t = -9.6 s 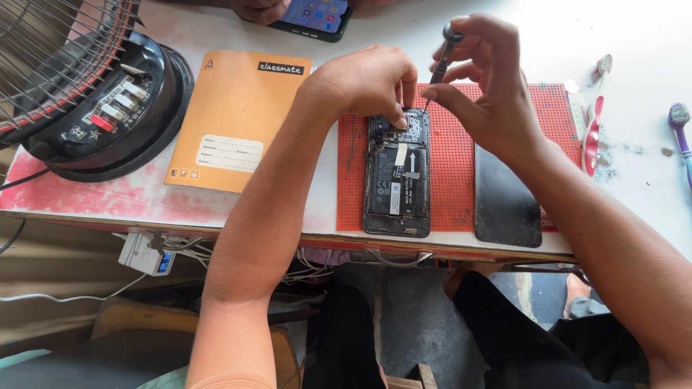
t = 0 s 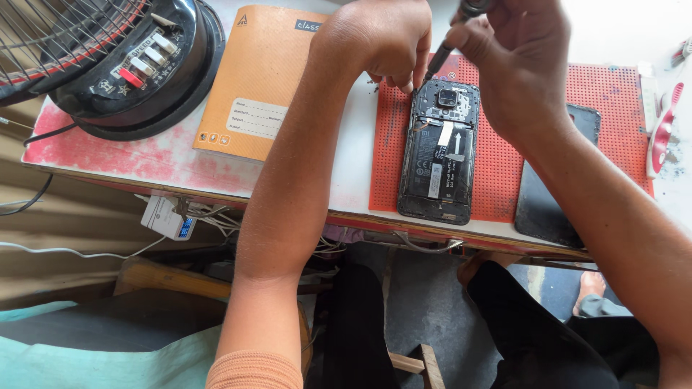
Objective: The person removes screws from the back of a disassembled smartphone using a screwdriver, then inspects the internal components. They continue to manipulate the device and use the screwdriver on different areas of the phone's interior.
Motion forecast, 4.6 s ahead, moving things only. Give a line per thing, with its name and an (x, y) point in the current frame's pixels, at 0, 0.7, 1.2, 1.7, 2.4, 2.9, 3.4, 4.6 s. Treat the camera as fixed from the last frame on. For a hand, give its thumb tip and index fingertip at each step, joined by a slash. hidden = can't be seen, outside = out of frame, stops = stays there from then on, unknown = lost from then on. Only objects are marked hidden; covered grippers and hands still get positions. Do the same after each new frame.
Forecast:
black precision screwdriver: (446, 45) hidden hidden outside (566, 125) (528, 50) (523, 45) (495, 76)
left hand: (409, 86)/(415, 84) (405, 91)/(413, 82) (432, 108)/(435, 74) (440, 117)/(461, 77) (423, 203)/(401, 165) (435, 176)/(418, 147) (438, 166)/(419, 140) (432, 127)/(432, 103)

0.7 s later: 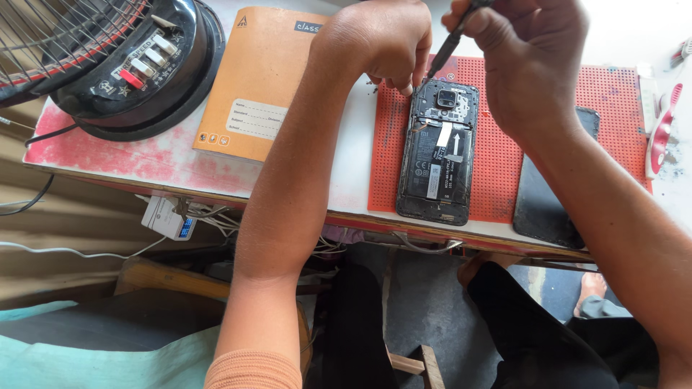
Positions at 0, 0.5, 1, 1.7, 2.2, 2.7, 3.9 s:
black precision screwdriver: hidden hidden outside (564, 126) (524, 52) (519, 47) (492, 78)
left hand: (404, 92)/(412, 83) (430, 109)/(434, 75) (439, 118)/(459, 78) (422, 204)/(400, 166) (433, 177)/(416, 148) (436, 167)/(417, 141) (430, 128)/(431, 104)

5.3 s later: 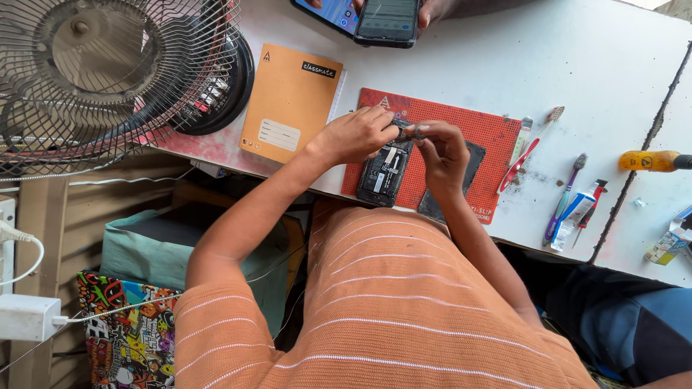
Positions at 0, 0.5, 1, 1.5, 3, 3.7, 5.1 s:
black precision screwdriver: (409, 132) (446, 142) (431, 137) (422, 131) (420, 128) (455, 120) (427, 146)
left hand: (383, 135)/(390, 130) (388, 133)/(385, 134) (379, 137)/(387, 131) (380, 139)/(393, 128) (382, 134)/(388, 130) (388, 137)/(386, 122) (382, 137)/(373, 131)
right hand: (415, 131)/(421, 121) (437, 134)/(442, 115) (436, 136)/(450, 125) (421, 125)/(433, 111) (417, 117)/(434, 100) (465, 109)/(483, 95) (407, 148)/(417, 137)

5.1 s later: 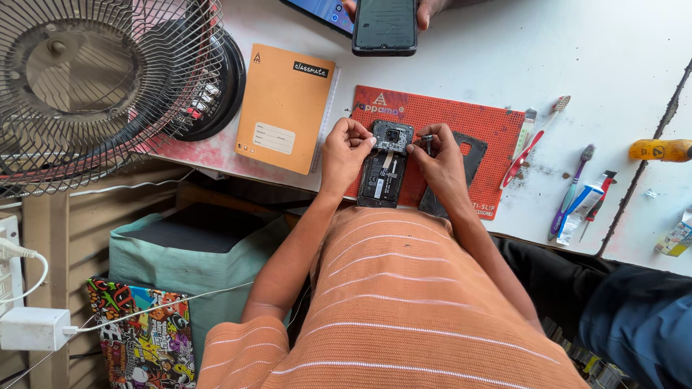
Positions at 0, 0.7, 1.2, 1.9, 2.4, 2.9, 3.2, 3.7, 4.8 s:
black precision screwdriver: (426, 142) (459, 166) (489, 198) (502, 202) stops
opened smartphone with exposed battery: (384, 165) (384, 165) (384, 165) (388, 166) (391, 167) (393, 165) (393, 164) (416, 165) (418, 163)
small black motherboard cover plate: (391, 136) (419, 160) (450, 180) stops
left hand: (379, 134)/(369, 128) (392, 157)/(385, 153) (381, 143)/(378, 137) (400, 140)/(396, 122) (401, 141)/(400, 119) (380, 126)/(400, 114) (381, 123)/(398, 118) (413, 115)/(429, 113) (410, 114)/(428, 105)
right hand: (406, 144)/(416, 132) (437, 172)/(448, 161) (470, 195)/(482, 186) (490, 197)/(497, 188) (489, 191)/(491, 182) (490, 197)/(491, 188) stops

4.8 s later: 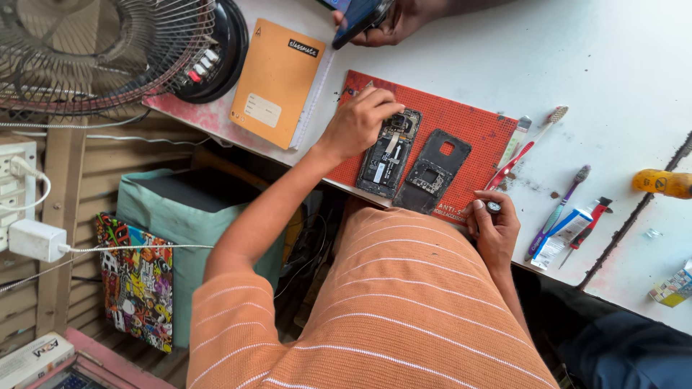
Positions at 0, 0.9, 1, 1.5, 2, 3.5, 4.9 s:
black precision screwdriver: (491, 209) (487, 210) (487, 210) (486, 210) (486, 211) (455, 175) (514, 220)
opened smartphone with exposed battery: (388, 152) (389, 152) (390, 152) (390, 153) (390, 153) (399, 156) (470, 188)
left hand: (392, 104)/(412, 97) (409, 110)/(405, 103) (409, 110)/(408, 101) (411, 109)/(411, 99) (414, 106)/(415, 95) (397, 172)/(378, 141) (443, 223)/(440, 183)
right hand: (477, 203)/(477, 195) (475, 205)/(474, 197) (474, 205)/(474, 197) (474, 205)/(473, 197) (473, 205)/(472, 198) (436, 169)/(430, 148) (487, 203)/(499, 169)

